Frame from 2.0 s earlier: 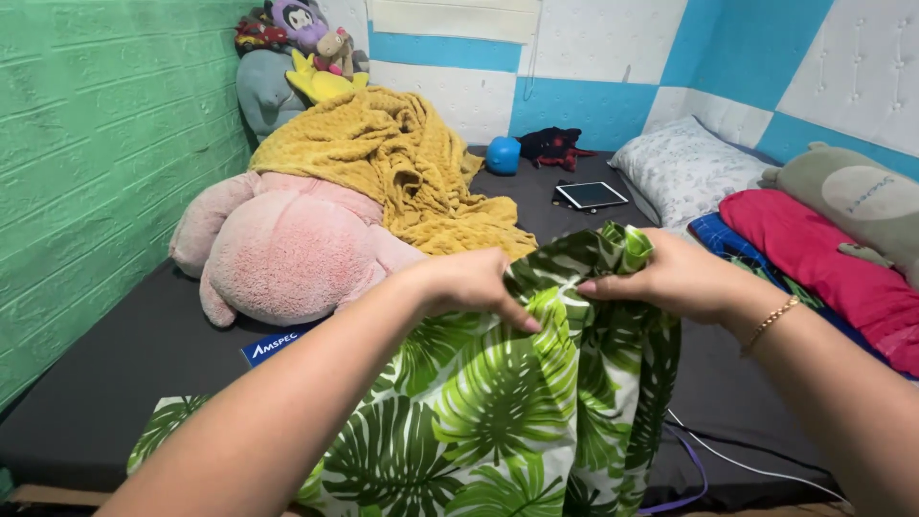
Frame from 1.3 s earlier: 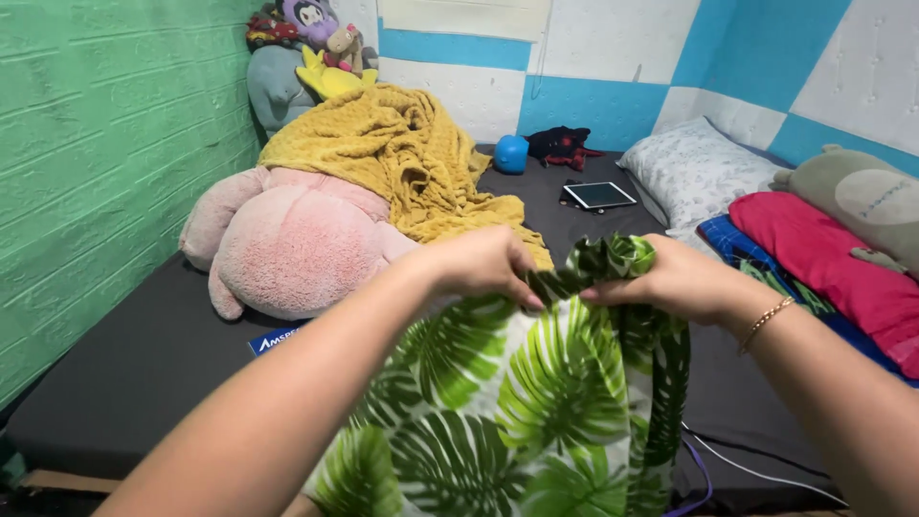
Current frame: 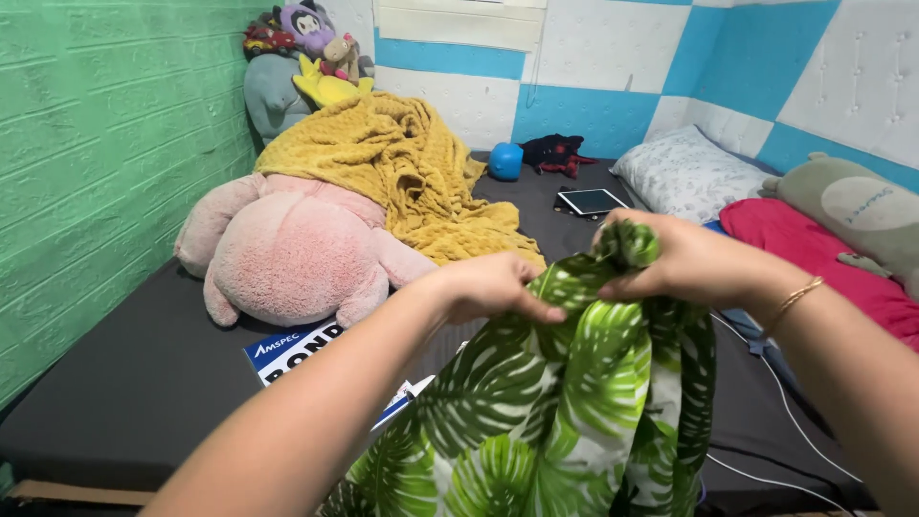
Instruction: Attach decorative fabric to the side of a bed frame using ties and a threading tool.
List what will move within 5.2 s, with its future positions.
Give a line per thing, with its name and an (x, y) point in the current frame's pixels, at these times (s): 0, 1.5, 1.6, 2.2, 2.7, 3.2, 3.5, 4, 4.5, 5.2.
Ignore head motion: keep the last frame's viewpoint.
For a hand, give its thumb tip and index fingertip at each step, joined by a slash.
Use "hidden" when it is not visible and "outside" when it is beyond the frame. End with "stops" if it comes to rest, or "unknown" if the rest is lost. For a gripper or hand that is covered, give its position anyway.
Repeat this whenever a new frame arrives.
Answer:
green leaf-print fabric: (560, 395) (539, 401) (539, 400) (543, 407) (547, 401) (553, 392) (551, 411) (551, 399) (574, 394) (576, 406)
left hand: (561, 310)/(563, 308) (582, 304)/(586, 298) (564, 327)/(560, 320) (567, 335)/(574, 321) (562, 308)/(553, 319) (560, 327)/(561, 325) (563, 346)/(567, 329) (554, 331)/(553, 324) (562, 327)/(568, 318) (554, 323)/(568, 305)
right hand: (605, 303)/(604, 268) (590, 322)/(572, 256) (612, 307)/(589, 250) (562, 354)/(541, 254) (579, 339)/(553, 245) (587, 319)/(575, 240) (560, 369)/(531, 259) (588, 334)/(568, 240) (595, 327)/(588, 238) (568, 343)/(554, 245)

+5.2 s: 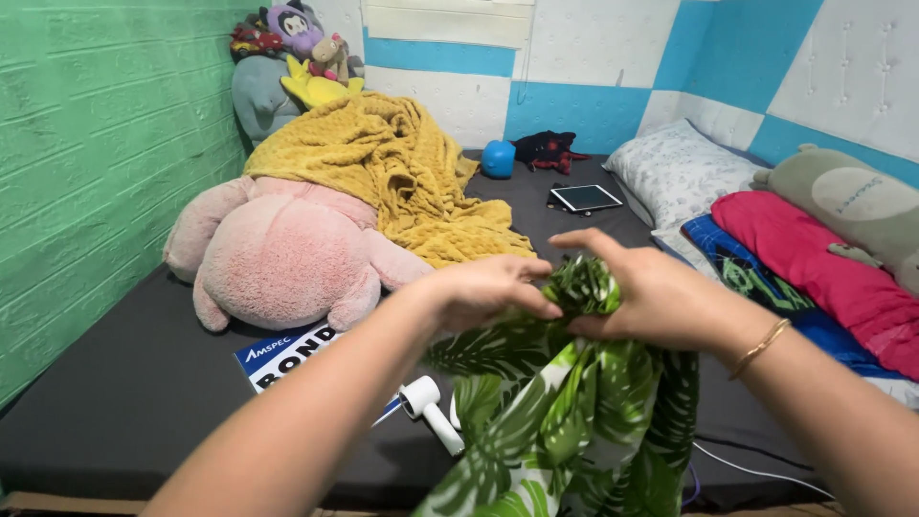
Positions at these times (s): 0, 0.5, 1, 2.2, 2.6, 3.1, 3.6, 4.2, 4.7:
green leaf-print fabric: (574, 402) (550, 408) (598, 364) (575, 408) (574, 422) (579, 410) (568, 417) (561, 396) (543, 401)
left hand: (551, 318)/(566, 300) (565, 310)/(568, 305) (480, 232)/(487, 232) (534, 346)/(550, 318) (549, 350)/(557, 323) (532, 340)/(547, 320) (547, 315)/(565, 306) (549, 275)/(552, 272) (539, 284)/(537, 281)
right hand: (566, 339)/(552, 239) (548, 344)/(546, 237) (630, 281)/(626, 225) (584, 339)/(591, 258) (540, 372)/(553, 256) (565, 342)/(563, 240) (553, 369)/(545, 244) (606, 323)/(609, 259) (569, 332)/(551, 326)

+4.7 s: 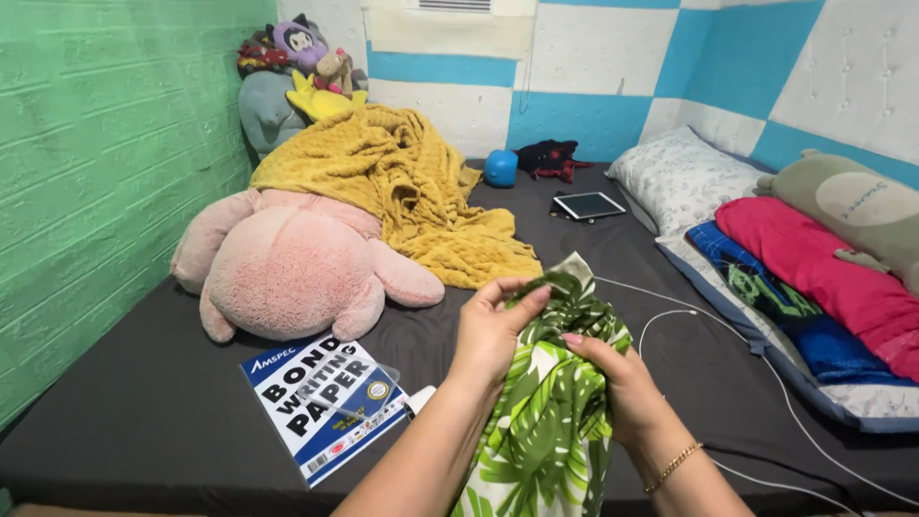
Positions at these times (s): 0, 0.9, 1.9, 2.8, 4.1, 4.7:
green leaf-print fabric: (549, 409) (549, 404) (545, 419) (461, 371) (562, 375) (483, 428)
purple ribbon tie: (705, 480) (705, 480) (705, 480) (705, 480) (342, 265) (509, 300)
clear pen threading tool: hidden hidden hidden hidden (317, 255) (465, 274)
left hand: (543, 292)/(542, 288) (539, 291)/(540, 300) (530, 299)/(557, 302) (346, 215)/(363, 218) (271, 234)/(289, 233) (414, 236)/(439, 240)
right hand: (574, 340)/(556, 333) (570, 344)/(559, 331) (566, 321)/(558, 313) (587, 370)/(575, 372) (679, 340)/(689, 340) (509, 315)/(505, 293)

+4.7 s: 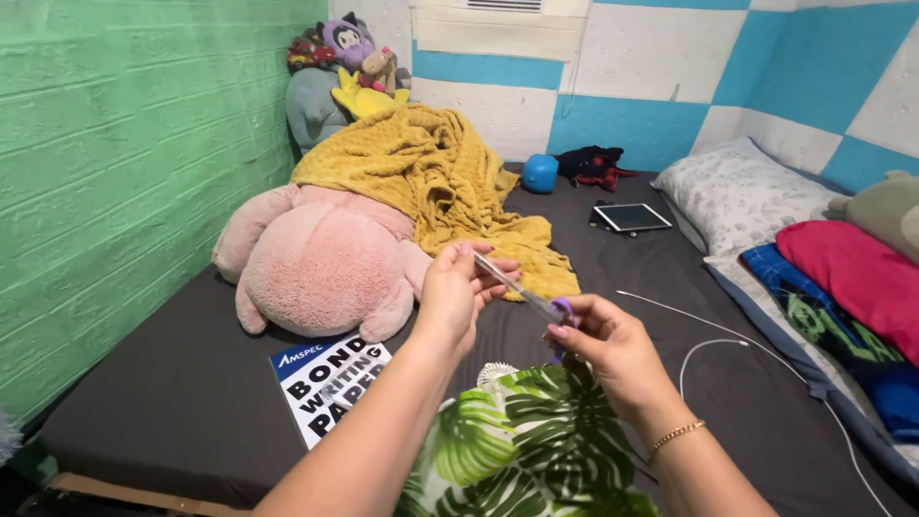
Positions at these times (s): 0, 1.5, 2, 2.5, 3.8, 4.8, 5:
green leaf-print fabric: (524, 445) (554, 472) (547, 479) (547, 478) (567, 471) (561, 479) (557, 483)
purple ribbon tie: (561, 316) (573, 348) (575, 373) (570, 366) (592, 343) (595, 375) (595, 385)
clear pen threading tool: (511, 284) (560, 302) (571, 327) hidden hidden hidden (702, 370)
left hand: (462, 243)/(486, 248) (568, 320)/(574, 342) (575, 348)/(554, 325) (563, 351)/(563, 344) (595, 352)/(597, 349) (582, 362)/(587, 366) (584, 368)/(590, 376)
right hand: (557, 330)/(552, 306) (595, 371)/(589, 350) (597, 381)/(599, 361) (595, 379)/(581, 347) (606, 357)/(606, 341) (610, 376)/(602, 358) (612, 388)/(603, 365)

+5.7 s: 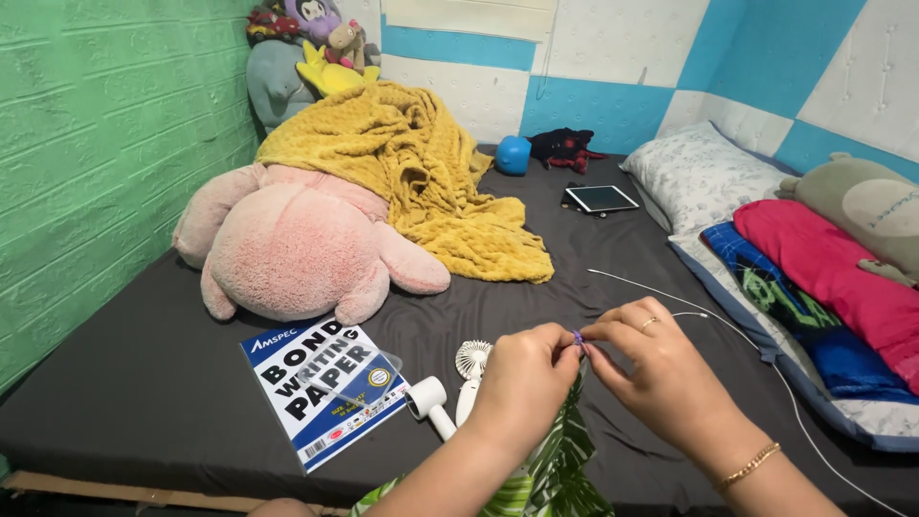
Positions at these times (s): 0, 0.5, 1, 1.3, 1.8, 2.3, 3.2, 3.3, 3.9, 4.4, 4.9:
green leaf-print fabric: (546, 462) (546, 459) (518, 459) (517, 461) (516, 458) (515, 459) (513, 457) (514, 457) (536, 451) (542, 455) (545, 455)
purple ribbon tie: (577, 339) (584, 351) (574, 368) (572, 371) (575, 365) (578, 359) (580, 351) (578, 352) (581, 325) (577, 331) (586, 326)
clear pen threading tool: (618, 335) (577, 324) (569, 330) (571, 330) (579, 324) (575, 330) (566, 342) (564, 342) hidden hidden hidden
left hand: (580, 349)/(573, 346) (572, 332)/(570, 331) (561, 345)/(559, 353) (558, 352)/(555, 354) (563, 345)/(554, 337) (566, 336)/(570, 344) (564, 328)/(569, 341) (563, 327)/(570, 340) (582, 338)/(579, 310) (576, 331)/(575, 319) (577, 333)/(570, 333)
right hand: (591, 357)/(590, 338) (598, 353)/(595, 336) (585, 366)/(579, 344) (582, 375)/(572, 347) (582, 369)/(575, 346) (585, 358)/(580, 337) (594, 348)/(588, 331) (591, 347)/(585, 330) (598, 328)/(598, 314) stops

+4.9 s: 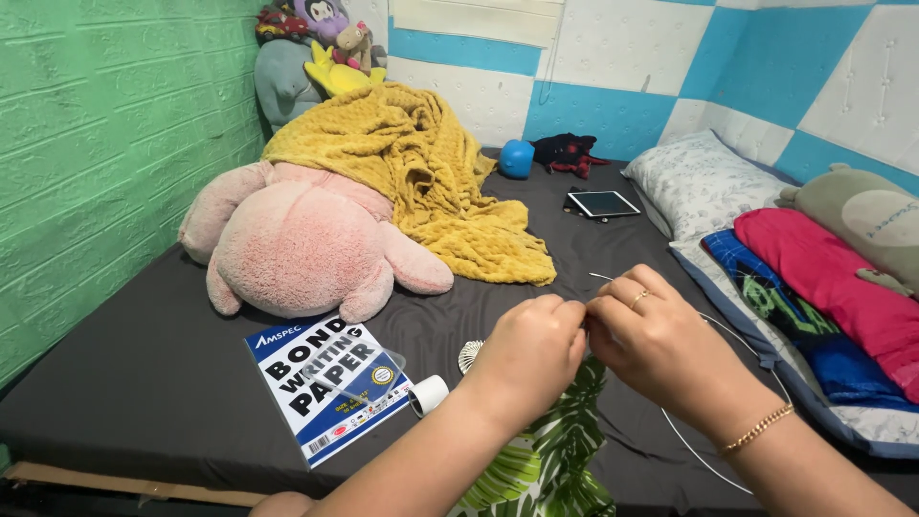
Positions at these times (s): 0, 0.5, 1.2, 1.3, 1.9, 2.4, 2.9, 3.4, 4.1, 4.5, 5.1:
green leaf-print fabric: (546, 452) (553, 443) (533, 449) (528, 438) (526, 444) (524, 443) (532, 442) (531, 440) (532, 443) (528, 440) (608, 468)
purple ribbon tie: (588, 326) (597, 320) (575, 320) (579, 317) (574, 325) (580, 328) (583, 335) (578, 323) (568, 324) (557, 324) (742, 334)
clear pen threading tool: hidden hidden hidden hidden hidden hidden hidden (600, 349) (593, 345) (572, 318) (742, 277)
left hand: (579, 332)/(572, 332) (586, 312)/(592, 307) (572, 312)/(569, 307) (569, 308)/(571, 300) (565, 312)/(568, 304) (571, 315)/(577, 314) (573, 316)/(576, 313) (567, 313)/(572, 311) (547, 292)/(553, 291) (553, 291)/(554, 282) (748, 345)/(738, 347)
right hand: (596, 333)/(595, 316) (608, 313)/(611, 302) (586, 319)/(586, 307) (593, 313)/(593, 301) (595, 299)/(605, 295) (589, 306)/(597, 301) (586, 306)/(593, 302) (590, 314)/(598, 300) (636, 308)/(611, 308) (579, 341)/(581, 343) (736, 303)/(753, 310)

